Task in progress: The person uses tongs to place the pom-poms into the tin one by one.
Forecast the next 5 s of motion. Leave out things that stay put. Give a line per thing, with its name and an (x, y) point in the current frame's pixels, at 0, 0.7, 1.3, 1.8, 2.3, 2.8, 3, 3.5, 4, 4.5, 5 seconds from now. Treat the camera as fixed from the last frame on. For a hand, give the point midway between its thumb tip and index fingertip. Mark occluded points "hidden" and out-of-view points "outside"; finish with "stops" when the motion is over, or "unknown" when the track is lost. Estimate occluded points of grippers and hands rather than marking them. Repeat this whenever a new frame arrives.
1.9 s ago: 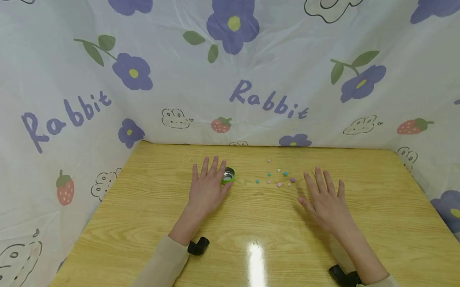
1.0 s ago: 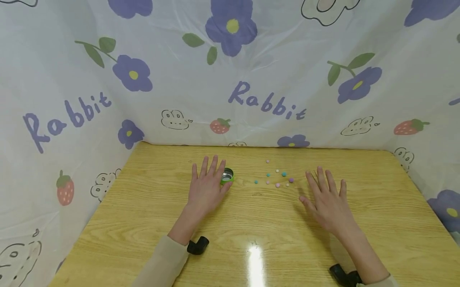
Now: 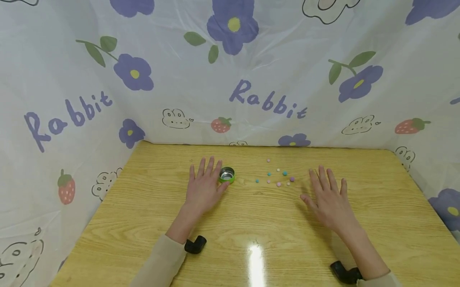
right hand: (298, 182) (313, 183) (310, 184) (312, 184) (313, 184) (312, 181) (310, 181) (309, 178) (308, 177) (306, 182) (305, 185)

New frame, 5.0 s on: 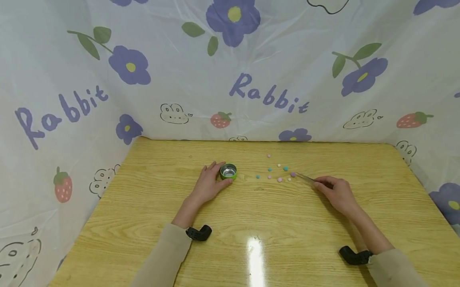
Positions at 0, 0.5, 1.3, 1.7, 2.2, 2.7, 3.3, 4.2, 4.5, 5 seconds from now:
metal tweezers: (313, 181) (311, 181) (311, 181) (310, 180) (311, 180) (306, 177) (283, 171) (253, 169) (249, 170) (248, 171)
purple pom-pom: (293, 174) (293, 174) (292, 175) (292, 174) (293, 172) (289, 169) (264, 164) (236, 165) (231, 167) (230, 169)
right hand: (306, 181) (305, 182) (304, 182) (303, 181) (304, 180) (299, 177) (277, 172) (248, 170) (244, 171) (242, 172)

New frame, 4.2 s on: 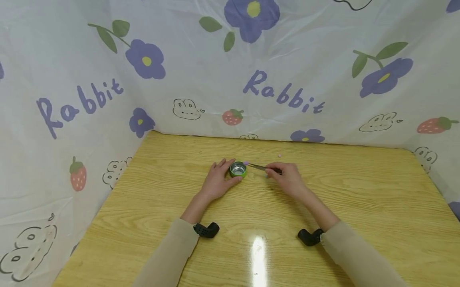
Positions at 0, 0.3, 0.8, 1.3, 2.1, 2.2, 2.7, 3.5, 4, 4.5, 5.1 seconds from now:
metal tweezers: (264, 168) (259, 170) (258, 170) (258, 169) (290, 167) (294, 167) (311, 164) (320, 175) (316, 175) stops
purple pom-pom: (246, 163) (241, 165) (240, 167) (237, 170) stops
right hand: (258, 169) (254, 170) (252, 171) (252, 170) (283, 168) (285, 168) (303, 165) (310, 175) stops

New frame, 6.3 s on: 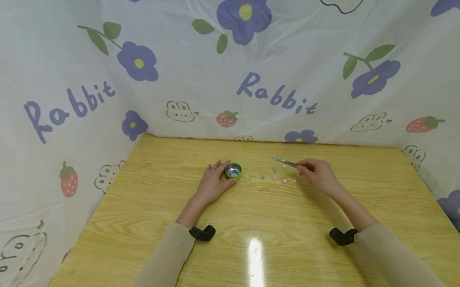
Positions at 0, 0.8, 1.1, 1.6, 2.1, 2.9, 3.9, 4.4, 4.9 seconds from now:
metal tweezers: (296, 165) (266, 162) (259, 165) (255, 170) (254, 171) (274, 170) (320, 176) (315, 184) (314, 185)
large teal pom-pom: (277, 159) (249, 157) (241, 160) (238, 168) (236, 172) stops
right hand: (290, 166) (260, 163) (254, 166) (249, 171) (249, 172) (267, 171) (312, 175) (308, 183) (307, 185)

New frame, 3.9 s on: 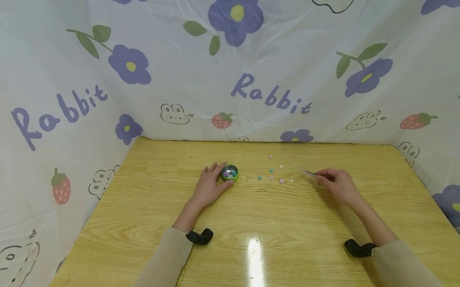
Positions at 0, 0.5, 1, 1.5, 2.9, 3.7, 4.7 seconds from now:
metal tweezers: (316, 175) (312, 184) (311, 184) (311, 184) (267, 171) (250, 173) (270, 170)
small white pom-pom: (292, 181) (292, 181) (292, 181) (292, 180) (249, 167) (231, 170) hidden
right hand: (308, 175) (304, 182) (303, 184) (304, 185) (261, 172) (244, 174) (263, 172)

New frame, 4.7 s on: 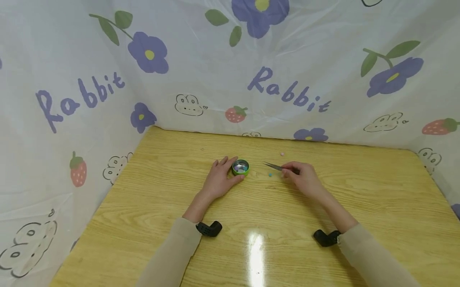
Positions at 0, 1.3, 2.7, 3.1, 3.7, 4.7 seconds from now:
metal tweezers: (282, 168) (311, 171) (310, 172) (310, 171) (310, 171) (306, 168)
right hand: (275, 169) (304, 172) (303, 172) (303, 172) (303, 172) (299, 168)

